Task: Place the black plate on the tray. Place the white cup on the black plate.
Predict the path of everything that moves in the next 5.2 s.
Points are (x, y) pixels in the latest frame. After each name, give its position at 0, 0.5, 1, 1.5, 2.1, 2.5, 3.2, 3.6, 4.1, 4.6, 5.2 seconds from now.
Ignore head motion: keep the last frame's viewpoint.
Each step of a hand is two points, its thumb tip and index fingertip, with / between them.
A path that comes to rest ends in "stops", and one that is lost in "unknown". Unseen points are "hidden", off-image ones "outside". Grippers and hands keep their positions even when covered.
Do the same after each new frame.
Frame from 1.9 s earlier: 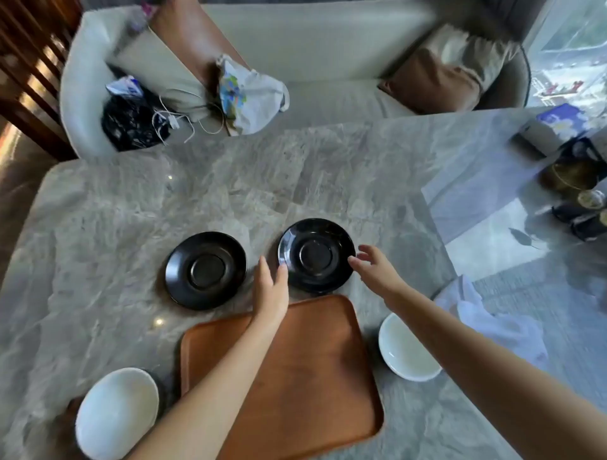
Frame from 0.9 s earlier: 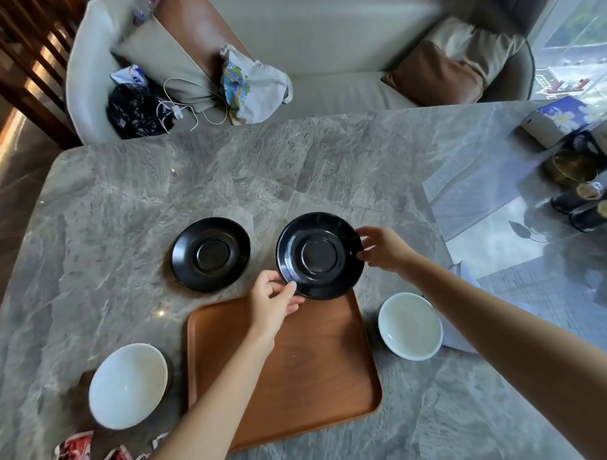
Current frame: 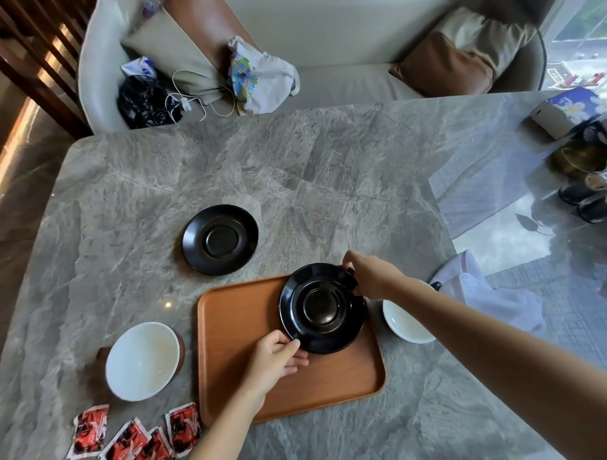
matte black saucer: (220, 240) (220, 240) (220, 240) (220, 240) (218, 241) (221, 263) (229, 327) (229, 326) (228, 325) (226, 329) (227, 342)
left hand: (298, 340)/(297, 349) (299, 338)/(297, 349) (307, 337)/(300, 346) (202, 274)/(192, 268) (196, 271)/(189, 265) (213, 307)/(208, 310) (243, 370)/(253, 376) (243, 366)/(257, 377) (243, 364)/(261, 376) (246, 375)/(258, 388) (109, 351)/(115, 330)
right hand: (356, 288)/(348, 265) (350, 278)/(344, 267) (359, 273)/(343, 268) (265, 248)/(270, 242) (254, 250)/(253, 236) (268, 250)/(255, 234) (257, 287)/(234, 280) (256, 282)/(236, 273) (255, 281)/(242, 273) (251, 284)/(247, 267) (432, 298)/(422, 279)

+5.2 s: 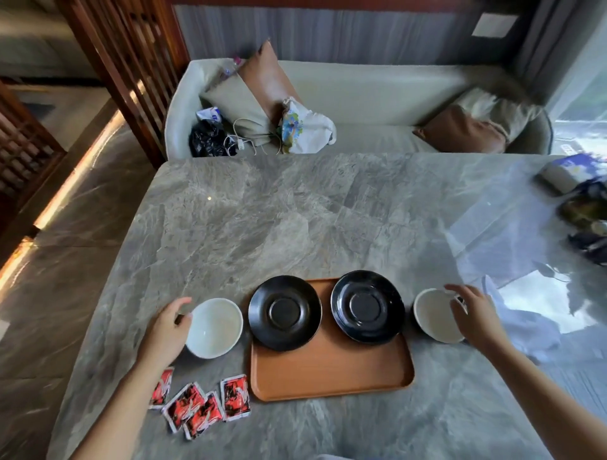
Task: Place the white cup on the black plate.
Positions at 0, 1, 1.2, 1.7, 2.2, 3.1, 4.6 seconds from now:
white cup with brown outside: (214, 328) (215, 330) (217, 329) (220, 327) (259, 300) (275, 302) (284, 305)
white cup with black outside: (439, 315) (440, 322) (437, 321) (438, 315) (391, 293) (367, 297) (368, 299)
left hand: (186, 317)/(191, 303) (206, 349)/(215, 371) (212, 349)/(214, 372) (214, 349)/(218, 367) (255, 321)/(259, 341) (266, 318)/(270, 344) (264, 317)/(250, 317)
right hand: (456, 307)/(447, 292) (438, 338)/(441, 363) (432, 337)/(436, 362) (435, 334)/(438, 352) (394, 311)/(400, 332) (377, 310)/(381, 332) (380, 317)/(395, 305)

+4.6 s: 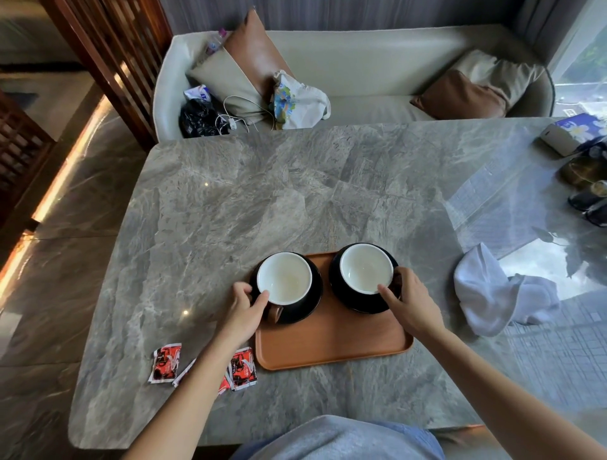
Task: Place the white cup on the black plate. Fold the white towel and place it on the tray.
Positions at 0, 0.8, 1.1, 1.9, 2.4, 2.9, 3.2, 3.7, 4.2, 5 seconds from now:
white towel: (503, 294) (503, 294) (503, 294) (505, 308) (503, 294) (525, 285) (506, 281) (571, 162) (519, 273) (490, 304)
left hand: (265, 292)/(252, 293) (405, 295)/(401, 251) (471, 295)/(463, 252) (535, 292)/(525, 291) (494, 300)/(497, 289) (502, 277)/(496, 259) (451, 282)/(461, 283) (516, 139)/(536, 129) (469, 277)/(474, 284) (433, 264)/(436, 270)
right hand: (380, 286)/(394, 273) (441, 303)/(455, 269) (495, 310)/(504, 276) (528, 293)/(525, 281) (546, 258)/(551, 268) (579, 269)/(566, 266) (578, 246)/(577, 243) outside outside (543, 267)/(541, 263)

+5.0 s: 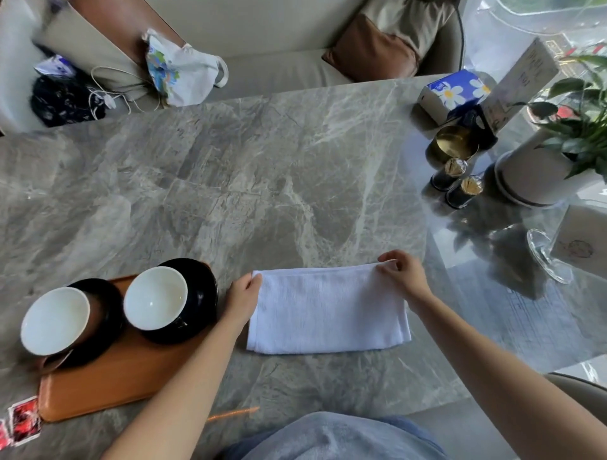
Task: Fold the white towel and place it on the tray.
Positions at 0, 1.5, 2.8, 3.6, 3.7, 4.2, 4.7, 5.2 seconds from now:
white towel: (328, 310) (324, 308) (317, 302) (313, 299) (313, 296) (311, 285) (317, 305) (318, 320)
left hand: (260, 276)/(250, 288) (290, 306)/(274, 281) (293, 342)/(289, 287) (300, 373)/(302, 367) (303, 358)/(299, 359) (291, 330)/(297, 332) (281, 329)/(279, 329) (277, 299)/(280, 297)
right hand: (379, 267)/(378, 263) (360, 300)/(365, 270) (347, 317)/(334, 275) (355, 390)/(351, 355) (347, 389)/(350, 357) (353, 322)/(351, 311) (351, 318)/(355, 325) (345, 289)/(345, 296)

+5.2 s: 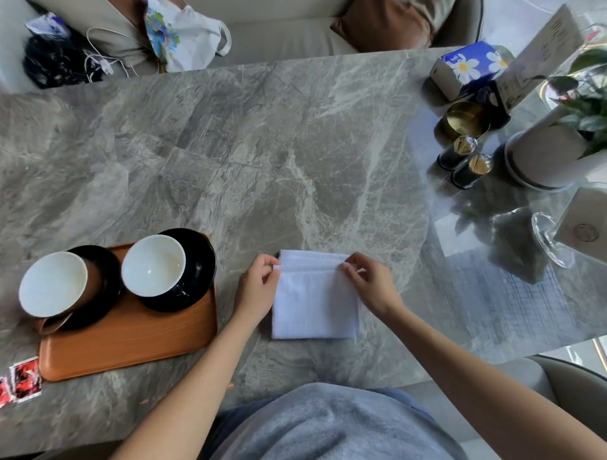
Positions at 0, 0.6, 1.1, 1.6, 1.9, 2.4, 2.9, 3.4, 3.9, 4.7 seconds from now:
left hand: (275, 272)/(278, 270) (278, 250)/(278, 252) (281, 255)/(281, 243) (306, 303)/(301, 270) (307, 303)/(299, 267) (302, 310)/(292, 265) (308, 314)/(297, 268) (304, 322)/(301, 264) (300, 313)/(295, 263) (293, 331)/(302, 307)
right hand: (343, 264)/(343, 271) (346, 256)/(344, 259) (348, 258)/(354, 250) (310, 299)/(310, 266) (318, 302)/(324, 266) (327, 309)/(335, 268) (301, 315)/(300, 260) (349, 320)/(328, 256) (341, 320)/(330, 258) (355, 316)/(348, 297)

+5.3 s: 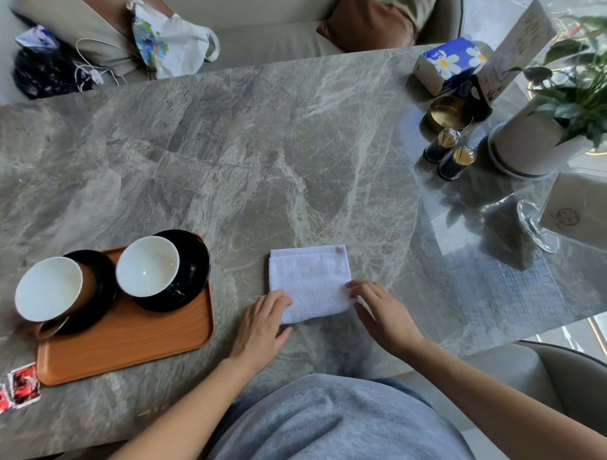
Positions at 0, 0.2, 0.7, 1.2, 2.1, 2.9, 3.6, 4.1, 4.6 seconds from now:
white towel: (310, 284) (311, 281) (310, 282) (314, 292) stops
left hand: (289, 333)/(291, 309) (278, 317)/(287, 301) (279, 302)/(280, 295) (283, 292)/(276, 292) (281, 295)/(278, 286) (307, 308)/(300, 274) (309, 308)/(301, 270) (305, 312)/(308, 290) (287, 324)/(302, 293)
right hand: (355, 305)/(351, 299) (356, 299)/(350, 291) (352, 295)/(349, 281) (357, 291)/(354, 276) (354, 287)/(345, 265) (324, 291)/(323, 259) (323, 295)/(325, 260) (327, 303)/(320, 294) (337, 302)/(332, 296)

